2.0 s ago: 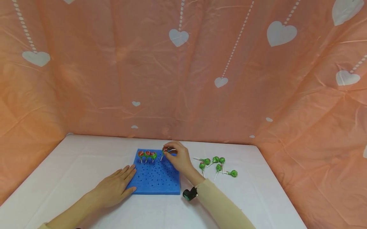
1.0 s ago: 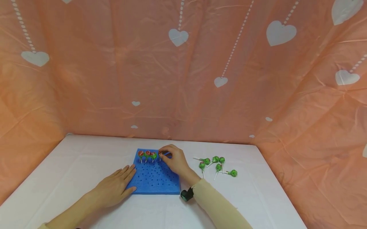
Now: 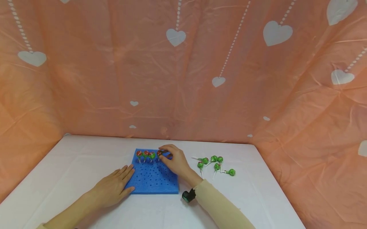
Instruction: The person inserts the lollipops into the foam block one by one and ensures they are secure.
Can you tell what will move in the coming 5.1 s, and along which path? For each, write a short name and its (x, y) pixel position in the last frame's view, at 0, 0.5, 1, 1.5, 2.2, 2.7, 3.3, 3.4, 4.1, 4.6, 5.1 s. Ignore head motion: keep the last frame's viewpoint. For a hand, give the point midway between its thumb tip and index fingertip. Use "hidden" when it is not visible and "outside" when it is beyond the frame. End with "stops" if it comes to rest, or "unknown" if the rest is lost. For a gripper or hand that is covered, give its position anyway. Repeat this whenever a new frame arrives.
green and red wrapped lollipop: (200, 165) (200, 165) hidden hidden (200, 165) (200, 165) (200, 164) (200, 164) (201, 164) (200, 161) (196, 159)
right hand: (157, 153) (166, 152) (180, 152) (192, 157) (198, 163) (197, 164) (197, 165) (197, 164) (197, 164) (196, 162) (192, 159)

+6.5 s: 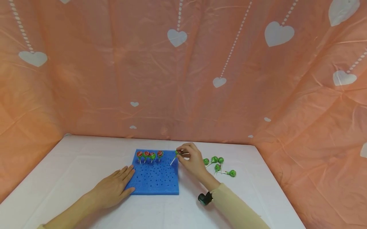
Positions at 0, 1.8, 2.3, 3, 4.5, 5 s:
green and red wrapped lollipop: (178, 153) (169, 152) stops
right hand: (174, 153) (164, 153) (163, 154) (164, 154) (197, 153) (216, 158)

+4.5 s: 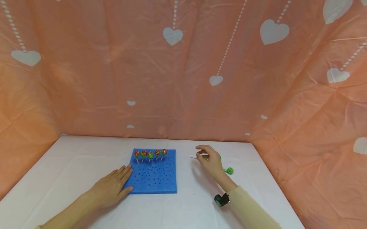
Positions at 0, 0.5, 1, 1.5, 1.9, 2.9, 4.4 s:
green and red wrapped lollipop: (230, 170) (230, 170) (230, 170) (230, 170) (230, 170) (232, 168) (199, 154)
right hand: (194, 152) (213, 156) (226, 163) (228, 168) (228, 170) (230, 168) (196, 154)

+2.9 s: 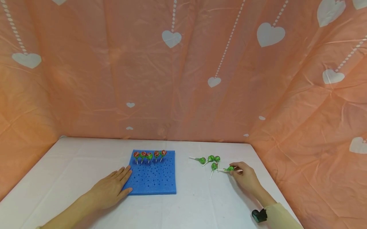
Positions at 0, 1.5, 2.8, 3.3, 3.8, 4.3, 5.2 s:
green and red wrapped lollipop: (231, 169) (199, 155) (158, 156) (146, 158) (142, 160) (141, 162) (139, 164)
right hand: (229, 169) (195, 155) (155, 157) (144, 159) (139, 161) (138, 162) (137, 163)

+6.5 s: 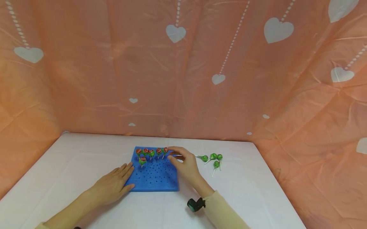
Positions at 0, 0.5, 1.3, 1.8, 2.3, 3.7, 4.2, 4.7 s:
green and red wrapped lollipop: (205, 158) (205, 158) (205, 158) (205, 158) (204, 158) (203, 154) (197, 152) (185, 153)
right hand: (166, 153) (187, 150) (206, 152) (204, 156) (203, 159) (199, 154) (193, 151) (181, 153)

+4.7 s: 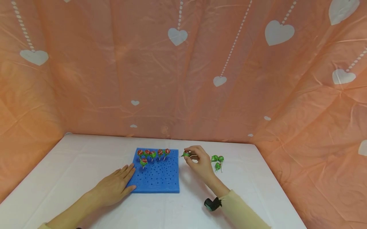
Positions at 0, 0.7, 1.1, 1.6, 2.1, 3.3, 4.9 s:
green and red wrapped lollipop: (186, 154) (169, 157) (160, 158) (153, 158) (151, 160) (149, 162) (148, 162)
right hand: (182, 154) (165, 157) (156, 158) (149, 159) (147, 160) (144, 162) (173, 155)

